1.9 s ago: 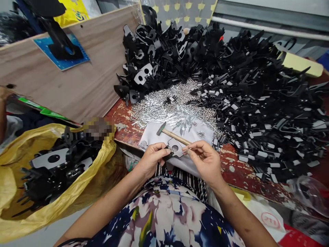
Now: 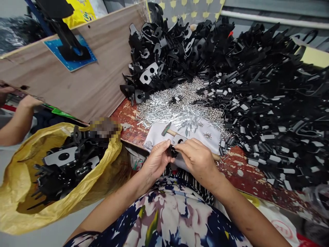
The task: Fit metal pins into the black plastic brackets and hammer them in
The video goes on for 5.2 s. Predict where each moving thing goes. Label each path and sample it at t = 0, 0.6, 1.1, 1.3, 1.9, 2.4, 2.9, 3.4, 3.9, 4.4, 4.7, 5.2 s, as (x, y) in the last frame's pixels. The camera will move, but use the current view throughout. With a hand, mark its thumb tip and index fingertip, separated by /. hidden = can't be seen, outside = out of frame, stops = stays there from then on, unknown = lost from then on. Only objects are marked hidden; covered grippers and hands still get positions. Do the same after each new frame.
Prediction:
small wooden-handled hammer: (190, 143) (190, 143) (191, 143) (189, 144) (191, 159) (190, 143) stops
black plastic bracket: (175, 146) (172, 143) (152, 150) (160, 152) (160, 152) (160, 157) hidden hidden hidden hidden hidden hidden
black plastic bracket: (150, 73) (150, 73) (150, 73) (150, 73) (150, 73) (150, 73) (150, 73) (164, 77) (170, 136) (166, 137) (170, 140) (181, 145)
small black plastic clip: hidden hidden hidden hidden hidden hidden hidden hidden hidden (202, 93) (198, 139) (195, 136)
left hand: (172, 142)/(172, 145) (174, 143)/(168, 151) (154, 151)/(155, 151) (161, 149)/(165, 151) (158, 148)/(164, 153) (145, 149)/(151, 144) (77, 142)/(86, 141) (139, 153)/(141, 156) (172, 144)/(168, 140) (165, 140)/(162, 147) (164, 140)/(165, 138) (181, 148)/(179, 151)
right hand: (180, 149)/(173, 150) (173, 149)/(171, 157) (189, 148)/(195, 146) (196, 151)/(197, 147) (204, 169)/(195, 155) (186, 157)/(182, 148) (170, 124)/(166, 123) (165, 89)/(166, 90) (186, 119)/(180, 117) (205, 101)/(201, 93) (202, 137)/(197, 137) (201, 141)/(196, 140)

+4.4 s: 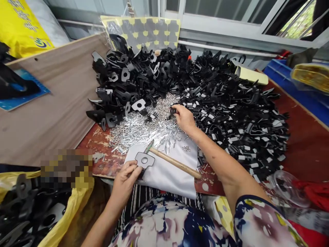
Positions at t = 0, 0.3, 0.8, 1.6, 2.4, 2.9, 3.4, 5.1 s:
black plastic bracket: (142, 163) (146, 166) (157, 171) (159, 168) (160, 170) (161, 172) (149, 171) hidden
small black plastic clip: (173, 110) (176, 156) (174, 151) (161, 168) hidden hidden hidden hidden
left hand: (142, 167)/(140, 174) (139, 168)/(142, 164) (158, 174)/(157, 176) (161, 170)/(162, 172) (164, 170)/(157, 180) (162, 174)/(156, 182) (149, 174)/(144, 183) unknown
right hand: (177, 117)/(172, 110) (180, 152)/(175, 154) (180, 156)/(176, 156) (166, 171)/(156, 165) (169, 170)/(159, 166) (168, 176)/(160, 167) (160, 152)/(160, 156) unknown

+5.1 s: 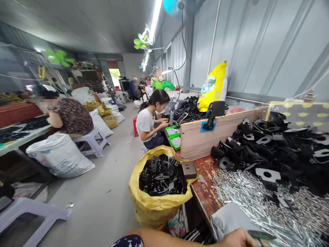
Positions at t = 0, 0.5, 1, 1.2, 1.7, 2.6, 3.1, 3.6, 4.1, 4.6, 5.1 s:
black plastic bracket: hidden hidden outside outside outside (231, 244) (228, 234) (230, 225) (227, 243) outside (217, 223)

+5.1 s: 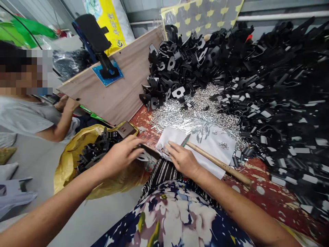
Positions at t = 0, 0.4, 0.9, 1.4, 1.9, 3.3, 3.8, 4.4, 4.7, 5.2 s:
small wooden-handled hammer: (216, 161) (216, 161) (216, 161) (216, 161) (216, 161) (216, 161) (216, 161) (217, 150) (219, 150) (220, 152)
white cloth-covered work pad: (197, 149) (197, 149) (194, 150) (193, 154) (199, 149) (199, 149) (209, 153) (229, 164) (232, 164) (235, 163)
left hand: (141, 149)/(144, 144) (115, 145)/(113, 138) (168, 158)/(173, 146) (176, 161)/(180, 150) (165, 149)/(167, 143) (204, 178)/(208, 160) (207, 174)/(225, 170) (226, 178)/(224, 172) (230, 176)/(223, 171) (231, 181)/(223, 174)
right hand: (172, 155)/(167, 148) (174, 168)/(165, 158) (206, 180)/(189, 172) (220, 181)/(209, 175) (235, 184)/(227, 177) (237, 179)/(241, 178) (233, 182)/(232, 178) (215, 199)/(211, 200) (215, 191)/(210, 183) (219, 190)/(219, 176)

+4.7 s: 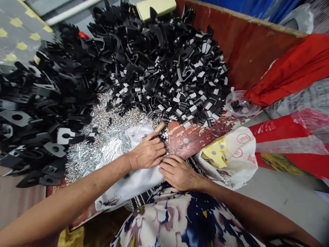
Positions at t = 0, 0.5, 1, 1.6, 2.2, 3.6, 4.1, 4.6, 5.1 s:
small wooden-handled hammer: (143, 147) (144, 148) (140, 147) (133, 143) (132, 141) (124, 141) (129, 139) (135, 146) (129, 147)
white cloth-covered work pad: (132, 168) (138, 160) (137, 160) (130, 153) (126, 151) (122, 156) (128, 153) (122, 152) (113, 165)
left hand: (164, 156)/(160, 157) (167, 159)/(162, 159) (162, 161)/(156, 161) (155, 158)/(147, 160) (153, 154)/(151, 156) (146, 153)/(141, 157) (152, 149)/(150, 151) (157, 157)/(161, 154) (139, 187)/(133, 171)
right hand: (164, 180)/(159, 177) (167, 174)/(157, 167) (166, 182)/(158, 177) (165, 172)/(157, 173) (143, 149)/(146, 147) (148, 162)/(145, 163) (145, 145)/(142, 141) (155, 143)/(153, 139) (148, 144)/(147, 135)

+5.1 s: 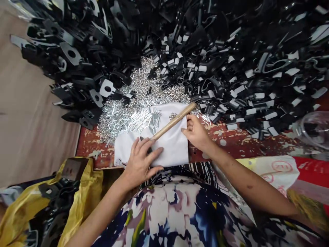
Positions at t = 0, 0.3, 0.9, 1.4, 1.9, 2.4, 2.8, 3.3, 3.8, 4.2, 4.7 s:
black plastic bracket: (107, 89) (107, 89) (107, 89) (107, 89) (107, 89) (115, 93) (133, 142) (110, 156) (106, 166) (106, 170) (99, 172)
small black plastic clip: hidden hidden hidden hidden hidden hidden (124, 87) (124, 113) (112, 149) (96, 172) (96, 178)
white cloth-covered work pad: (153, 137) (151, 140) (152, 138) (155, 138) (146, 147) stops
left hand: (162, 166)/(162, 149) (168, 164)/(166, 148) (130, 146)/(126, 138) (136, 145)/(135, 137) (117, 140)/(106, 133) (108, 133)/(98, 124) (129, 147)/(133, 156) (98, 164)/(109, 165) (95, 177)/(106, 173) (90, 177)/(103, 172) (96, 181)/(103, 180)
right hand: (182, 130)/(183, 120) (189, 123)/(188, 118) (166, 165)/(151, 154) (173, 156)/(156, 153) (125, 108)/(116, 103) (110, 109)/(104, 108) (125, 93)/(121, 95) (123, 112)/(121, 111) (117, 148)/(111, 152) (103, 165)/(91, 171) (95, 147)/(91, 150)

